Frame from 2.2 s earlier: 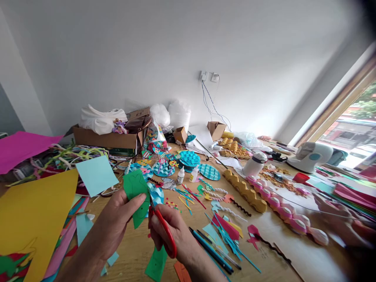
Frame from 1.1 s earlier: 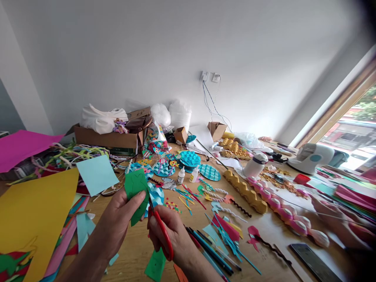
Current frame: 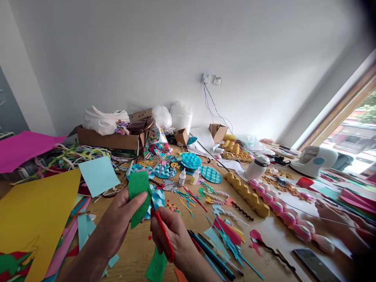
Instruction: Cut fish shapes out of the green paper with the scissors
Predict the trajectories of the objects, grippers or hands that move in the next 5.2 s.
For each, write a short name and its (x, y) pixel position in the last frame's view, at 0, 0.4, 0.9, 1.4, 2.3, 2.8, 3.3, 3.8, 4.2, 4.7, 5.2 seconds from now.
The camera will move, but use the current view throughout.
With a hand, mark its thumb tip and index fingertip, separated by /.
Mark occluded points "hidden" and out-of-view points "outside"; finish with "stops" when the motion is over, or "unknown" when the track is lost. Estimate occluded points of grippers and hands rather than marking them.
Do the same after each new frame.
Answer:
green paper fish piece: (139, 196) (141, 200) (139, 201) (138, 202) (138, 203) (137, 203) (137, 205) (135, 209) (144, 208) (146, 210) (151, 211)
red-handled scissors: (160, 224) (161, 225) (160, 225) (159, 225) (159, 225) (159, 225) (159, 225) (157, 227) (161, 229) (163, 230) (165, 235)
left hand: (151, 192)/(145, 198) (152, 193)/(149, 195) (150, 192)/(148, 194) (148, 192)/(145, 198) (150, 192)/(147, 192) (147, 191)/(148, 190) (149, 189)/(151, 185) (148, 188)/(142, 187) (151, 190)/(149, 191) (152, 190)/(149, 190) (154, 193)/(149, 196)
right hand: (147, 215)/(153, 234) (147, 213)/(153, 234) (150, 214)/(155, 235) (146, 216)/(155, 237) (148, 220)/(156, 234) (147, 219)/(157, 236) (147, 217)/(159, 236) (144, 217)/(154, 234) (150, 214)/(151, 234) (149, 214)/(150, 232) (150, 211)/(140, 230)

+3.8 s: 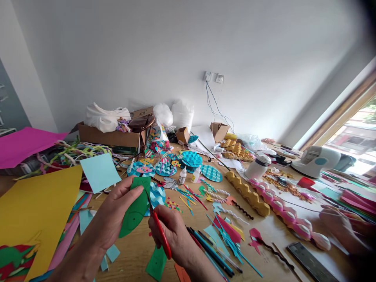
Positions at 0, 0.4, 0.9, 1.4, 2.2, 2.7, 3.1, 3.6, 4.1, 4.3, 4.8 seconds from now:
green paper fish piece: (136, 205) (145, 204) (148, 207) (153, 207) (156, 206) (155, 208) (157, 208) (157, 208) (157, 209) (156, 210) (155, 212)
red-handled scissors: (158, 223) (162, 225) (164, 227) (166, 231) (167, 235) (167, 237) stops
left hand: (149, 185)/(144, 184) (153, 187)/(150, 188) (153, 187)/(150, 187) (155, 190)/(150, 193) (157, 190)/(150, 193) (159, 191)/(150, 195) (159, 191)/(151, 196) (158, 192)/(150, 196) (156, 190)/(150, 196) (157, 192)/(152, 192) (156, 192)/(151, 190)
right hand: (146, 213)/(155, 231) (152, 211)/(152, 230) (150, 211)/(151, 228) (151, 207)/(141, 226) (153, 209)/(138, 223) (156, 211)/(138, 223) (158, 212)/(138, 222) (157, 211)/(138, 222) (154, 212)/(139, 222) (156, 211)/(138, 224) (158, 208)/(137, 228)

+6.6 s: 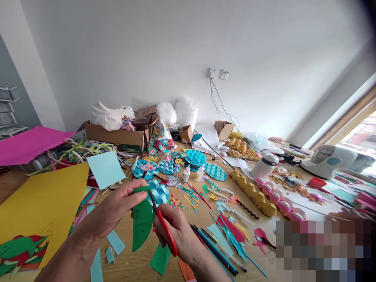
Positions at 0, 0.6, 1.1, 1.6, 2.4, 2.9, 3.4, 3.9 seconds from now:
green paper fish piece: (142, 217) (138, 219) (135, 219) (130, 212) (128, 212) (127, 210) (155, 182) (140, 186)
red-handled scissors: (163, 223) (163, 223) (164, 224) (165, 223) (164, 223) (166, 224) (178, 207) (167, 215)
left hand: (149, 191)/(149, 190) (146, 193)/(147, 192) (147, 193)/(140, 202) (147, 191)/(139, 199) (149, 191)/(142, 201) (148, 193)/(141, 196) (148, 182)/(148, 181) (157, 186)/(153, 200)
right hand: (148, 217)/(158, 229) (148, 216)/(161, 229) (150, 218)/(161, 230) (154, 219)/(166, 229) (152, 219)/(165, 230) (153, 219)/(168, 231) (175, 192)/(170, 215) (162, 201)/(157, 223)

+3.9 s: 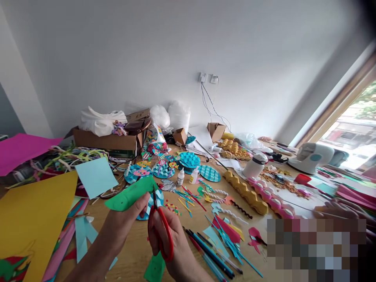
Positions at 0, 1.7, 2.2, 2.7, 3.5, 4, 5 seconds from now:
green paper fish piece: (132, 193) (124, 191) (124, 191) (124, 191) (126, 198) (133, 207) (135, 225)
left hand: (150, 192)/(145, 208) (141, 194)/(138, 207) unknown
right hand: (155, 208)/(149, 231) (145, 221)/(156, 237) (144, 219)/(155, 237) (146, 221)/(156, 238) (148, 223)/(162, 234) (148, 218)/(161, 231) (149, 221)/(153, 235)

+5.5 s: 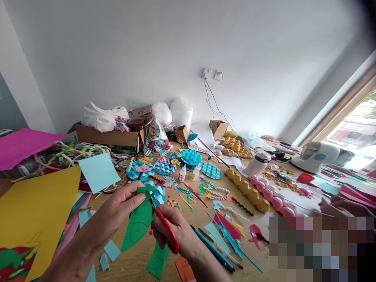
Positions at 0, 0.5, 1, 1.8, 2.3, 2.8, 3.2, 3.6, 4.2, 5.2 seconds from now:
green paper fish piece: (139, 219) (137, 221) (133, 220) (139, 212) (138, 229) (154, 201) (155, 191) (142, 195) (121, 185) (124, 186)
red-handled scissors: (164, 222) (163, 223) (163, 221) (168, 217) (182, 198) (190, 196) (190, 198) (178, 202) (159, 226) (160, 225)
left hand: (150, 192)/(148, 200) (151, 193)/(147, 201) (150, 194)/(144, 202) (144, 189)/(141, 193) (152, 206)/(147, 216) unknown
right hand: (151, 213)/(156, 229) (150, 213)/(156, 230) (151, 214)/(157, 230) (153, 211)/(162, 225) (165, 209)/(172, 201) (173, 197)/(180, 194) (174, 197)/(180, 195) (165, 203)/(170, 205) (149, 224)/(159, 233) (149, 223)/(158, 233)

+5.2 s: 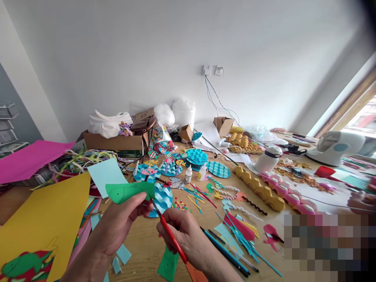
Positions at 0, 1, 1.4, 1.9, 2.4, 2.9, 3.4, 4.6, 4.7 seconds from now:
green paper fish piece: (129, 191) (123, 189) (148, 201) (154, 223) (138, 210) (137, 209) (141, 212) (153, 217) (153, 217)
red-handled scissors: (167, 229) (177, 220) (185, 203) (180, 208) (179, 224) (177, 225) (174, 227) stops
left hand: (151, 192)/(149, 198) (148, 188)/(145, 193) (167, 202)/(163, 212) (164, 212)/(164, 213) (148, 191)/(143, 192) (147, 189)/(141, 188) (152, 191)/(146, 196) (158, 196)/(157, 205) (157, 196)/(157, 205)
right hand: (156, 226)/(165, 236) (160, 213)/(170, 221) (166, 210)/(175, 201) (175, 215)/(176, 211) (166, 220)/(177, 232) (163, 222)/(173, 234) (157, 222)/(166, 236) (154, 217)/(165, 235) (154, 217)/(166, 236)

